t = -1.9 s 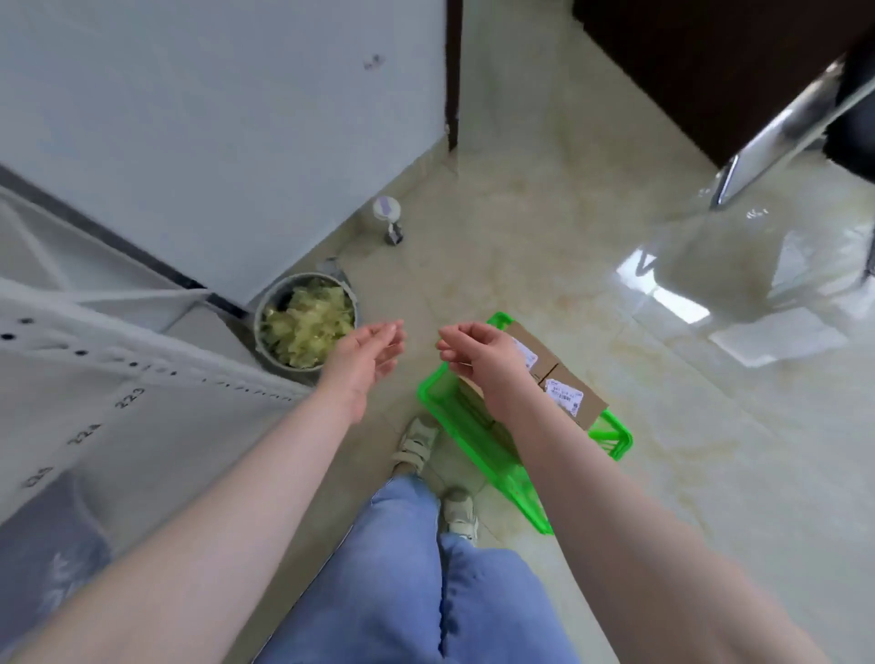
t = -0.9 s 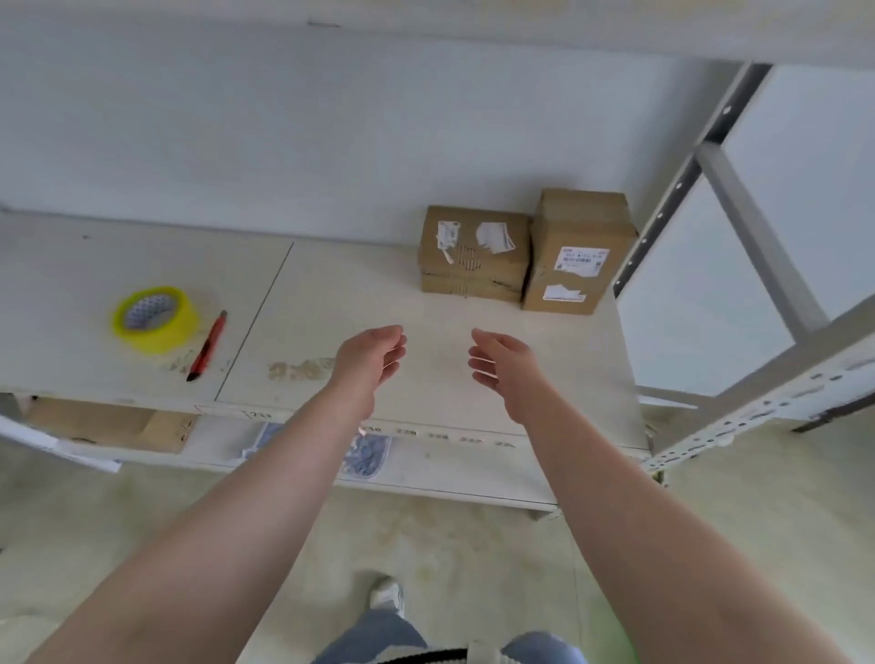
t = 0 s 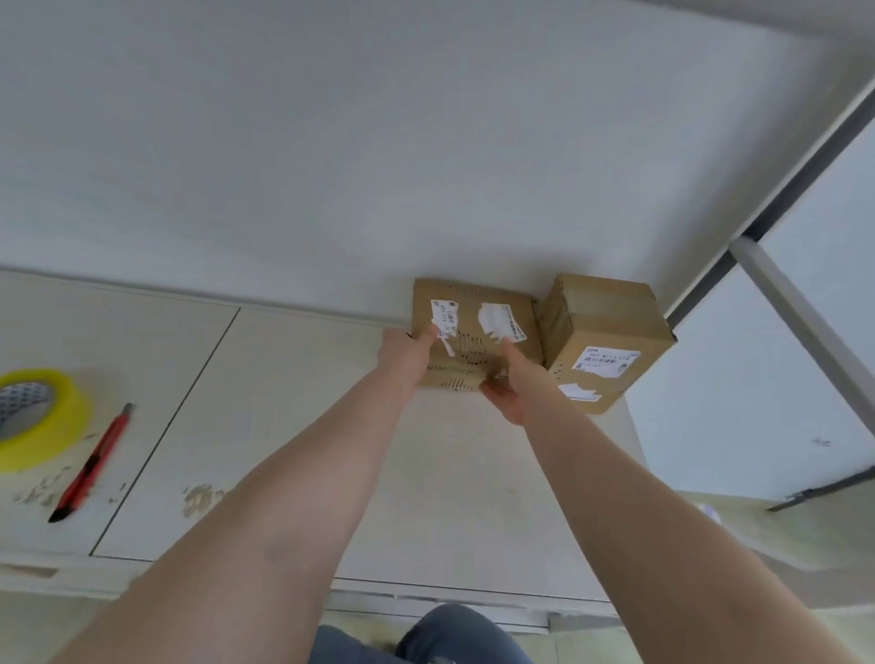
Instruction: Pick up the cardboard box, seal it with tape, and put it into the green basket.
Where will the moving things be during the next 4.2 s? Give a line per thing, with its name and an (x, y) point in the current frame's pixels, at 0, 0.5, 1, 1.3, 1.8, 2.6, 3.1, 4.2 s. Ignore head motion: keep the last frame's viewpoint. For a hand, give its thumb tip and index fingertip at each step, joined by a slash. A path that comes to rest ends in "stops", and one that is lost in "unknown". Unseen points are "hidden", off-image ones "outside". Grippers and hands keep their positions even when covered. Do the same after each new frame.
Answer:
small cardboard box with torn labels: (473, 335) (371, 322) (80, 331) outside outside outside outside outside
yellow tape roll: (27, 418) (27, 418) (27, 418) (27, 418) (27, 418) (27, 418) (27, 418) outside
left hand: (435, 324)/(411, 342) (311, 325)/(305, 328) outside outside outside outside outside outside
right hand: (497, 342)/(496, 366) (429, 327)/(446, 355) (137, 329)/(171, 336) outside outside outside outside outside

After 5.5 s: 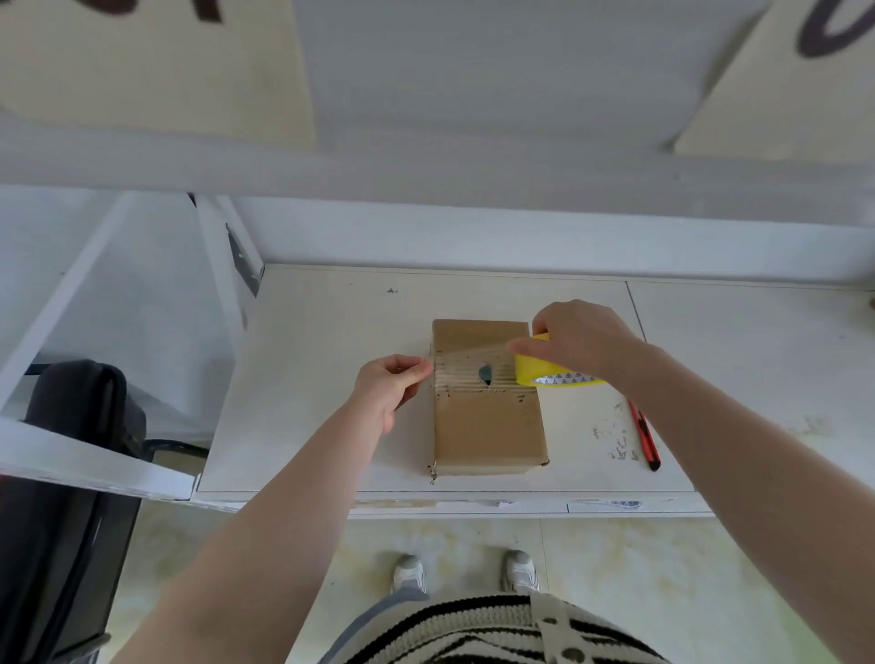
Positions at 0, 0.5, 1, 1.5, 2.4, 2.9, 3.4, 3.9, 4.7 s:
yellow tape roll: (558, 361) (556, 362) (546, 365) (549, 366) (576, 396) (573, 399) (572, 401) (576, 400) (566, 389)
left hand: (432, 368)/(425, 366) (429, 364)/(419, 374) (430, 358)/(426, 367) (430, 363)/(428, 395) (438, 359)/(431, 403) (442, 348)/(420, 356) (508, 356)/(481, 308) (505, 336)/(476, 287) (498, 365)/(465, 320)
right hand: (507, 336)/(546, 342) (507, 336)/(541, 343) (501, 342)/(536, 340) (504, 345)/(551, 355) (526, 367)/(565, 378) (526, 368)/(563, 381) (526, 370)/(571, 378) (531, 368)/(577, 375) (524, 360)/(576, 359)

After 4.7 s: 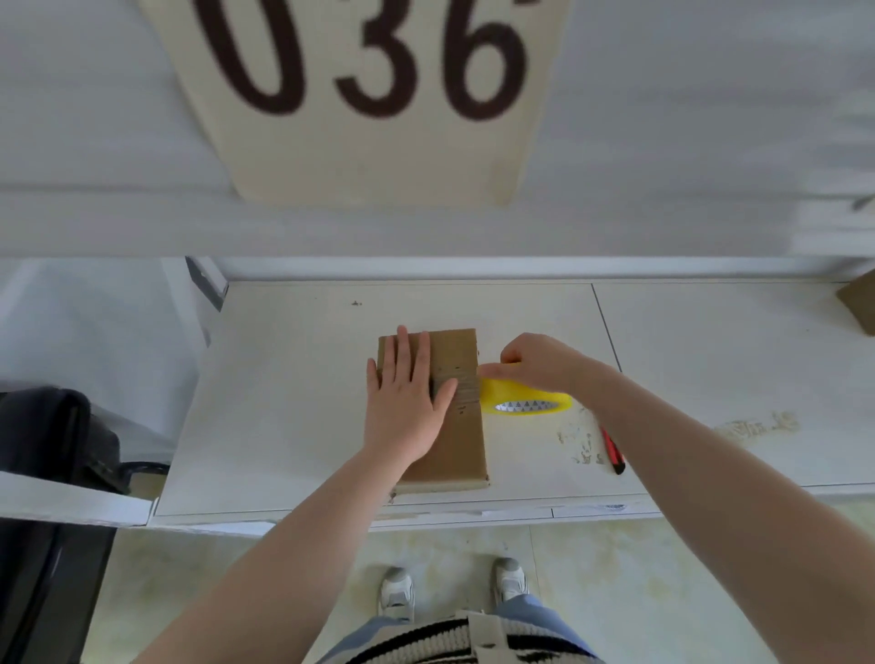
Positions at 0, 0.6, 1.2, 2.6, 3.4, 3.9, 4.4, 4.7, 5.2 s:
small cardboard box with torn labels: (432, 408) (406, 406) (388, 403) (382, 404) (344, 402) (404, 405) (384, 410) (394, 412) (393, 412)
yellow tape roll: (526, 394) (508, 397) (458, 369) (466, 401) (430, 391) (466, 383) (429, 384) (491, 400) (485, 412)
left hand: (449, 374)/(418, 330) (411, 376)/(378, 328) (366, 369)/(350, 343) (401, 356)/(373, 312) (338, 366)/(300, 318) (365, 371)/(339, 338) (334, 386)/(348, 378) (344, 386)/(358, 379) (348, 386)/(339, 371)
right hand: (477, 368)/(527, 365) (449, 366)/(502, 376) (397, 345)/(451, 348) (429, 363)/(463, 387) (367, 360)/(425, 367) (409, 352)/(454, 360) (376, 352)/(433, 359) (439, 377)/(487, 383) (437, 387)/(477, 397)

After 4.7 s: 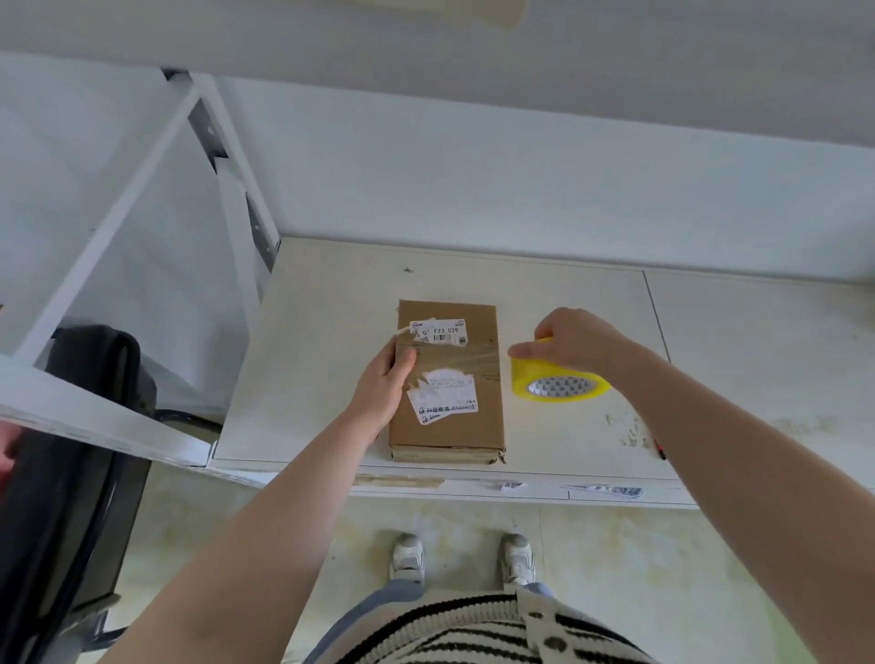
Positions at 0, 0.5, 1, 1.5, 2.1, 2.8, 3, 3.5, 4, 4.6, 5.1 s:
small cardboard box with torn labels: (447, 381) (446, 381) (443, 377) (410, 367) (427, 372) (427, 375) (429, 374) (426, 375) (430, 376) (416, 373) (484, 378)
yellow tape roll: (559, 375) (546, 387) (543, 383) (518, 361) (531, 352) (503, 348) (548, 362) (525, 386) (519, 383) (555, 390) (577, 362)
left hand: (410, 349)/(421, 344) (413, 350)/(399, 335) (496, 345)/(438, 294) (418, 324)/(371, 291) (432, 341)/(391, 300) (406, 332)/(399, 324) (408, 332)/(395, 321) (409, 336)/(407, 321) (475, 329)/(421, 282) (473, 351)/(414, 281) (472, 349)/(421, 314)
right hand: (506, 348)/(556, 358) (498, 359)/(538, 371) (501, 344)/(546, 365) (464, 325)/(509, 335) (477, 320)/(525, 331) (446, 306)/(500, 318) (485, 335)/(541, 338) (478, 351)/(514, 366) (481, 343)/(516, 366) (519, 353)/(548, 374) (516, 331)/(563, 336)

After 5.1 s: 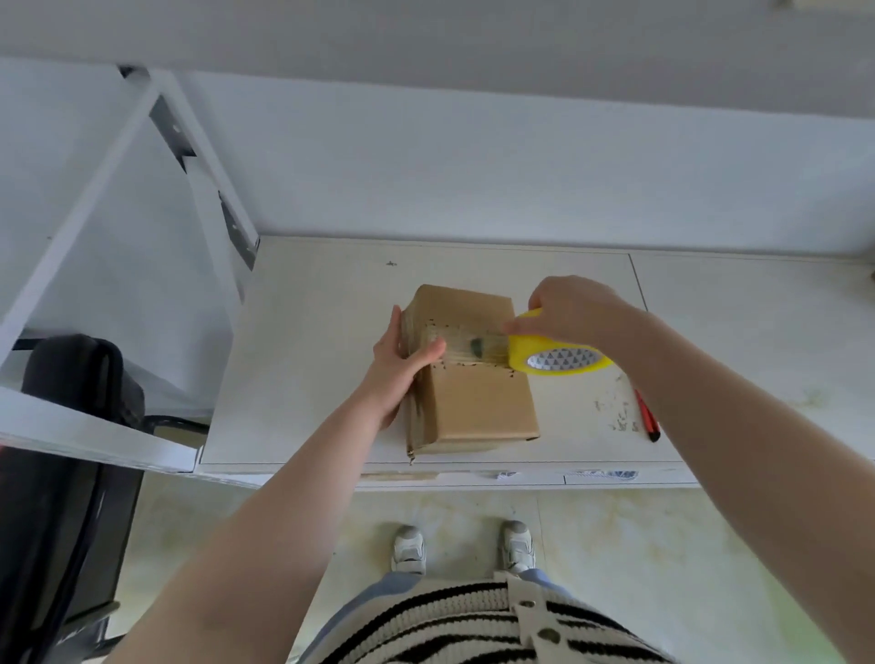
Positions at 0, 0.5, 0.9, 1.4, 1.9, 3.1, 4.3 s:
small cardboard box with torn labels: (469, 370) (444, 374) (451, 375) (455, 376) (459, 374) (460, 373) (448, 377)
yellow tape roll: (561, 349) (513, 343) (551, 364) (547, 376) (549, 377) (568, 369) (564, 373)
red utility knife: (645, 413) (645, 413) (645, 413) hidden hidden hidden (590, 371)
left hand: (455, 341)/(404, 308) (407, 358)/(418, 354) (413, 356)/(424, 349) (414, 348)/(423, 350) (458, 331)/(428, 283) (501, 349)/(472, 295) (500, 348)/(467, 295)
right hand: (498, 321)/(546, 324) (462, 315)/(509, 325) (491, 343)/(545, 348) (489, 353)/(530, 362) (489, 355)/(538, 361) (511, 349)/(556, 358) (526, 341)/(531, 349)

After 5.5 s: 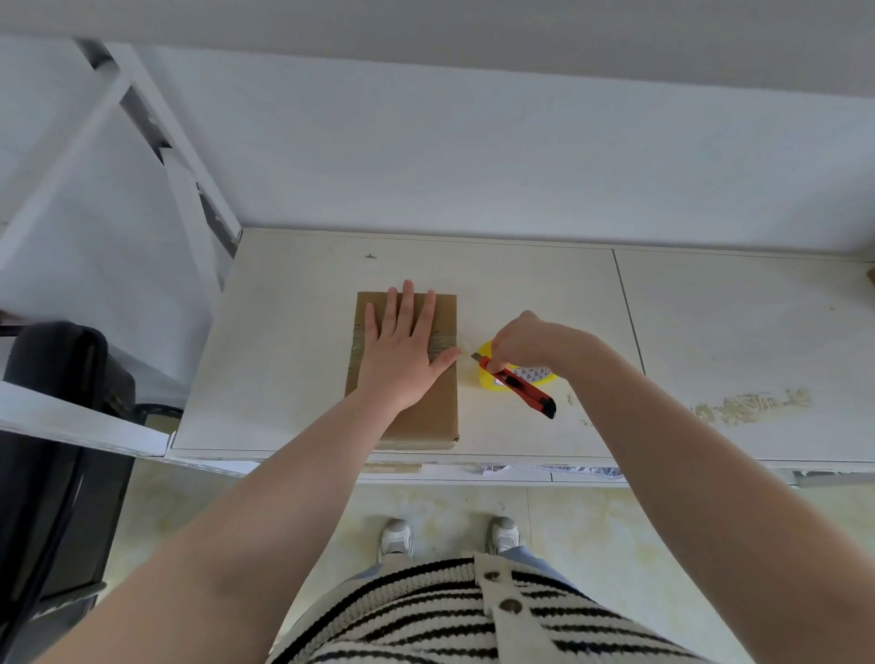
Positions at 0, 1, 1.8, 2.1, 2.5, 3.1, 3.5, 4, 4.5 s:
yellow tape roll: (517, 366) (517, 366) (538, 392) (544, 382) (538, 364) (527, 362) (529, 352) (534, 335) (524, 327)
red utility knife: (515, 385) (607, 415) stops
left hand: (457, 345)/(428, 287) (455, 344)/(427, 288) (455, 344)/(428, 289) (531, 349)/(520, 334) (531, 324)/(523, 324) (517, 311)/(521, 299) (517, 309)/(503, 310) (498, 286)/(493, 293) (500, 291)/(472, 304)
right hand: (486, 361)/(502, 365) (571, 327)/(567, 319) (502, 366)/(499, 365) (539, 354)/(531, 340) (532, 329)/(535, 307) (525, 311)/(521, 322) (525, 308)/(522, 318) (543, 314)/(517, 349) (552, 329)/(537, 319)

